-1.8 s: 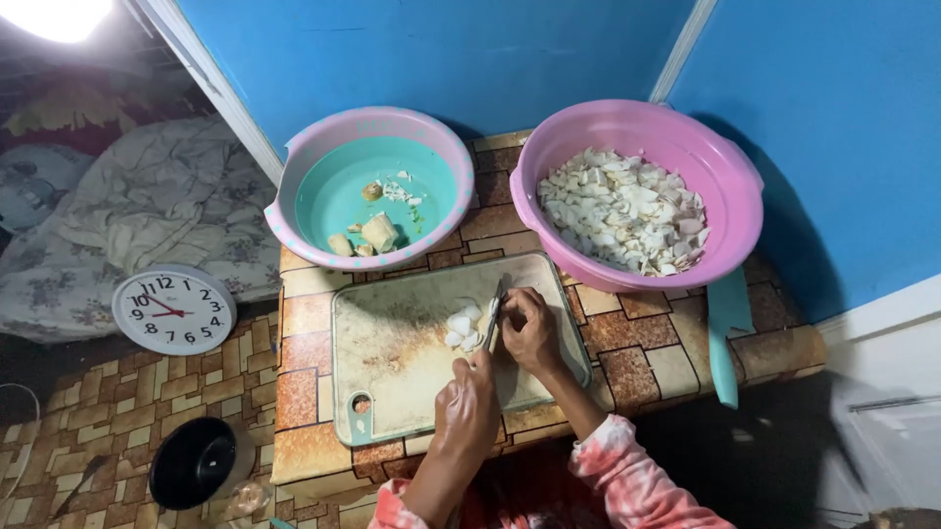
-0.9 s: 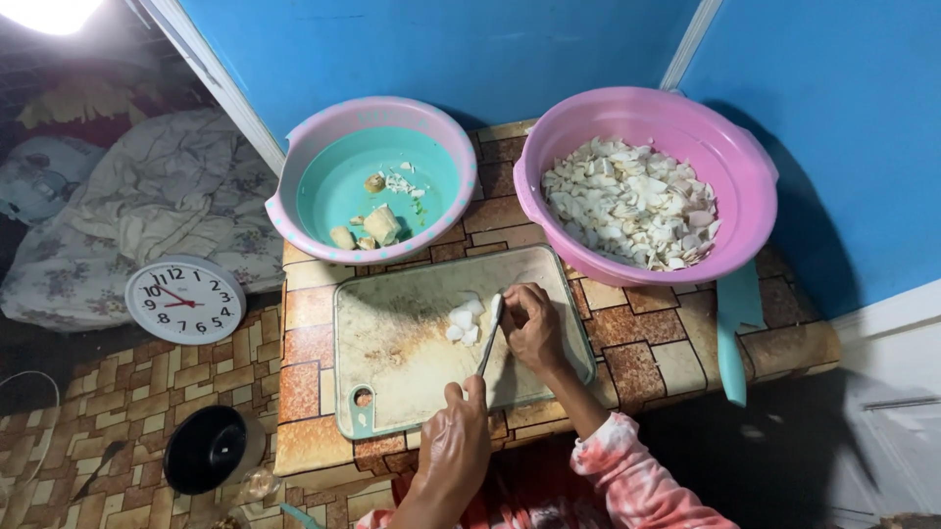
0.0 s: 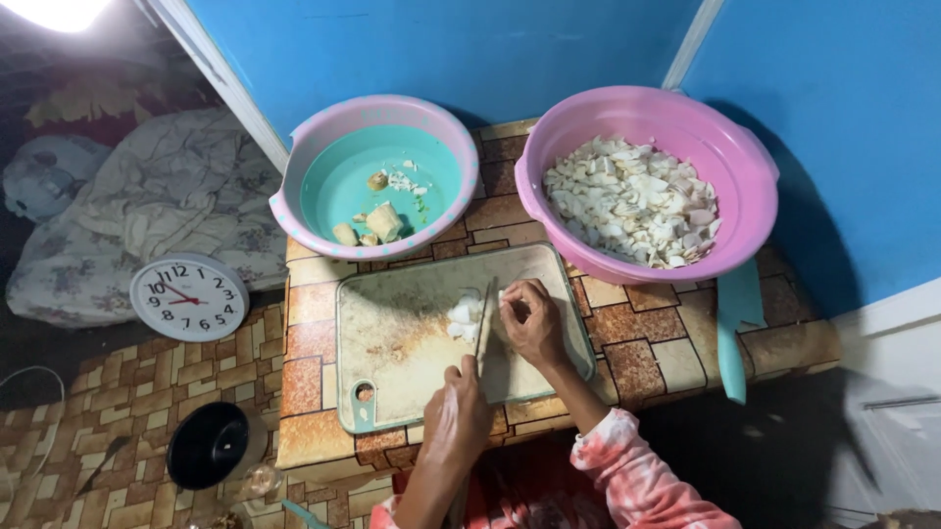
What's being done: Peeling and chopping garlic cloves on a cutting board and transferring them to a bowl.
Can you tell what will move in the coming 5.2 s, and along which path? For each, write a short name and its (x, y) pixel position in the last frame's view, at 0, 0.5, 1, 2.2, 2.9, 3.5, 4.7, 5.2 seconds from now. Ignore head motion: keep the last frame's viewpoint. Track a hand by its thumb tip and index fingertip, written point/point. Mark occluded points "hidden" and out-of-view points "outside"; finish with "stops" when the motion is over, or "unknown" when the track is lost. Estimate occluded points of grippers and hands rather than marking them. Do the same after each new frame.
large dark-bladed knife: (484, 326) (491, 334) (495, 312) (494, 326) (489, 329) (498, 317) (491, 339) (495, 307)
left hand: (469, 392)/(470, 371) (484, 406)/(485, 384) (489, 382)/(489, 362) (483, 403)/(487, 381) (474, 402)/(481, 380) (478, 394)/(492, 376) (471, 401)/(478, 391) (483, 375)/(484, 352)

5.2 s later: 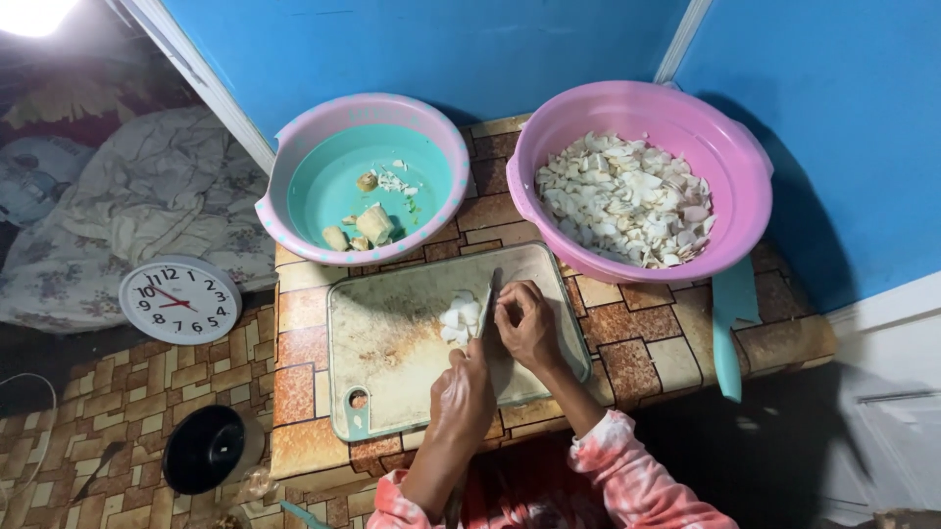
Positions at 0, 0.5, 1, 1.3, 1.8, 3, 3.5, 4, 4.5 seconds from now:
large dark-bladed knife: (487, 310) (455, 342) (441, 376) (433, 385) (415, 387) (395, 350) stops
peeled garlic clove: (498, 297) (492, 299) (483, 302) (479, 300) (496, 304) (503, 294) stops
handful of white garlic slices: (459, 317) (459, 317) (455, 325) (456, 321) (457, 319) (456, 316) (462, 313) (593, 187) hidden
left hand: (476, 379)/(477, 355) (440, 424)/(439, 383) (419, 433)/(415, 390) (406, 479)/(408, 423) (419, 440)/(417, 407) (396, 381)/(405, 370) stops
right hand: (501, 305)/(504, 308) (500, 319)/(491, 313) (457, 366)/(439, 356) (466, 328)/(456, 317) (473, 324)/(474, 316) (437, 328)/(449, 312) (448, 319)/(455, 332) (582, 212)/(591, 177) (600, 184)/(597, 178)

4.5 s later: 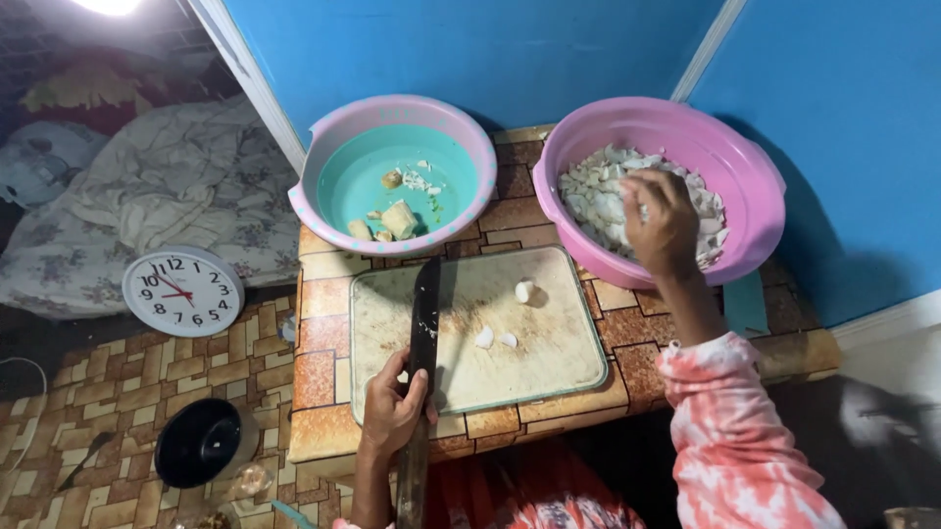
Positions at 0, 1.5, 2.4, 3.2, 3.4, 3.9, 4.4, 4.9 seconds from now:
large dark-bladed knife: (423, 338) (423, 339) (424, 335) (426, 331) (425, 333) (460, 353) (493, 340) (498, 342)
peeled garlic clove: (523, 291) (523, 291) (523, 291) (523, 291) (523, 291) (502, 305) stops
left hand: (426, 369)/(431, 354) (425, 371)/(430, 356) (426, 370)/(430, 357) (427, 367)/(429, 355) (427, 367)/(432, 356) (465, 401)/(467, 389) (472, 424)/(481, 374) (492, 421)/(485, 370)
right hand: (629, 184)/(628, 179) (535, 284)/(536, 277) (546, 285)/(537, 275) (626, 227)/(666, 176) (582, 258)/(582, 254) (501, 311)/(502, 296) (509, 303)/(509, 302) (504, 305)/(507, 304)

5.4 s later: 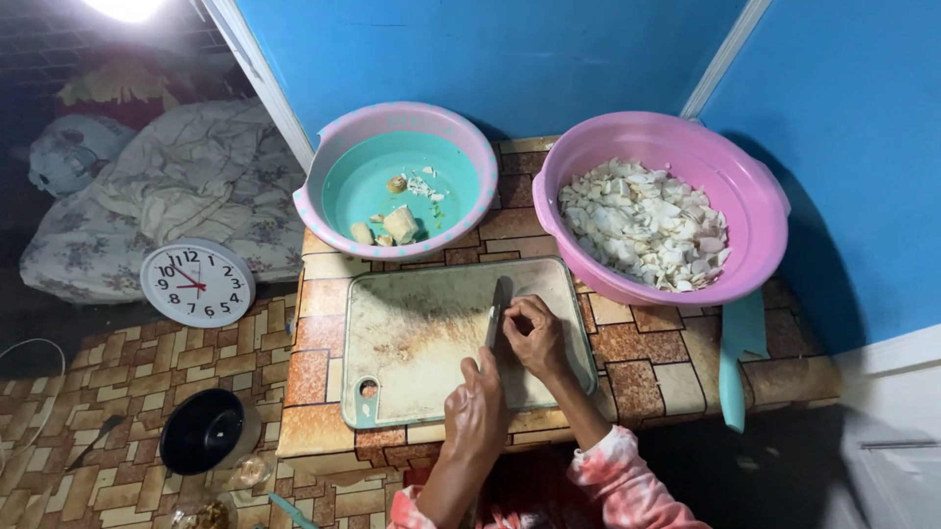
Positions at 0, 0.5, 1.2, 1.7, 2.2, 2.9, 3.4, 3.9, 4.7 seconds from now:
large dark-bladed knife: (494, 319) (496, 353) (494, 320) (492, 351) (492, 324) (492, 355) (491, 329) (487, 351) (492, 330)
left hand: (484, 398)/(478, 346) (472, 432)/(479, 380) (477, 398)/(480, 346) (479, 430)/(477, 379) (479, 402)/(480, 357) (473, 442)/(479, 385) (481, 407)/(481, 363) (474, 439)/(475, 383) (484, 402)/(479, 366)

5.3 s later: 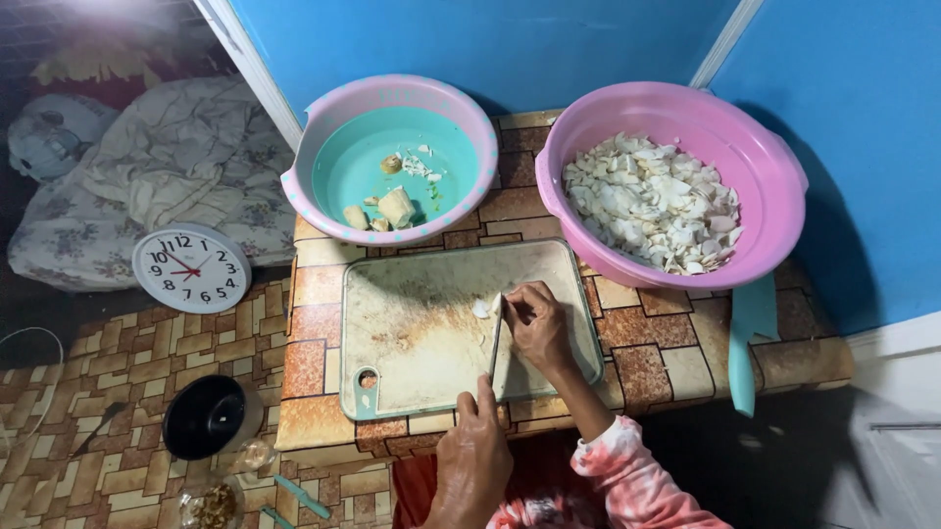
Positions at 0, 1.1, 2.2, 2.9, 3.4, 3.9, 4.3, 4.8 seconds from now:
large dark-bladed knife: (494, 347) (495, 321) (495, 311) (494, 331) (495, 312) (497, 342) (497, 322) (496, 317)
left hand: (480, 433)/(479, 375) (493, 387)/(485, 367) (478, 391)/(480, 342) (475, 419)/(479, 362) (499, 387)/(483, 345) (475, 430)/(483, 369) (478, 405)/(484, 355) (484, 393)/(480, 353)

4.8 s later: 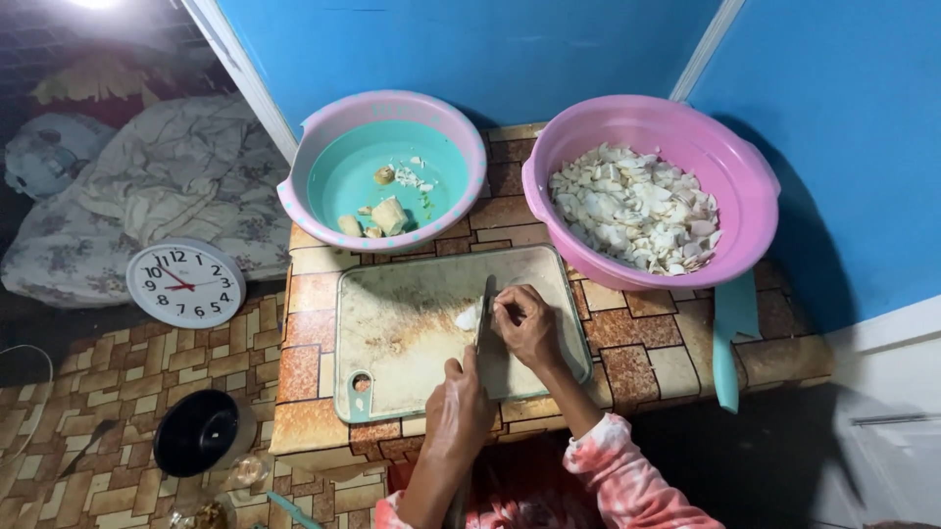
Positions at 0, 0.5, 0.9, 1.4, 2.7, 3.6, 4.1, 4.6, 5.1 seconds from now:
large dark-bladed knife: (484, 316) (483, 340) (489, 311) (483, 325) (486, 320) (488, 316) (487, 313) (487, 337) (492, 310)
left hand: (473, 390)/(469, 351) (459, 419)/(469, 364) (467, 394)/(471, 342) (472, 409)/(468, 357) (474, 388)/(475, 353) (468, 405)/(472, 346) (477, 384)/(476, 353) (469, 419)/(472, 366) (490, 392)/(475, 339)

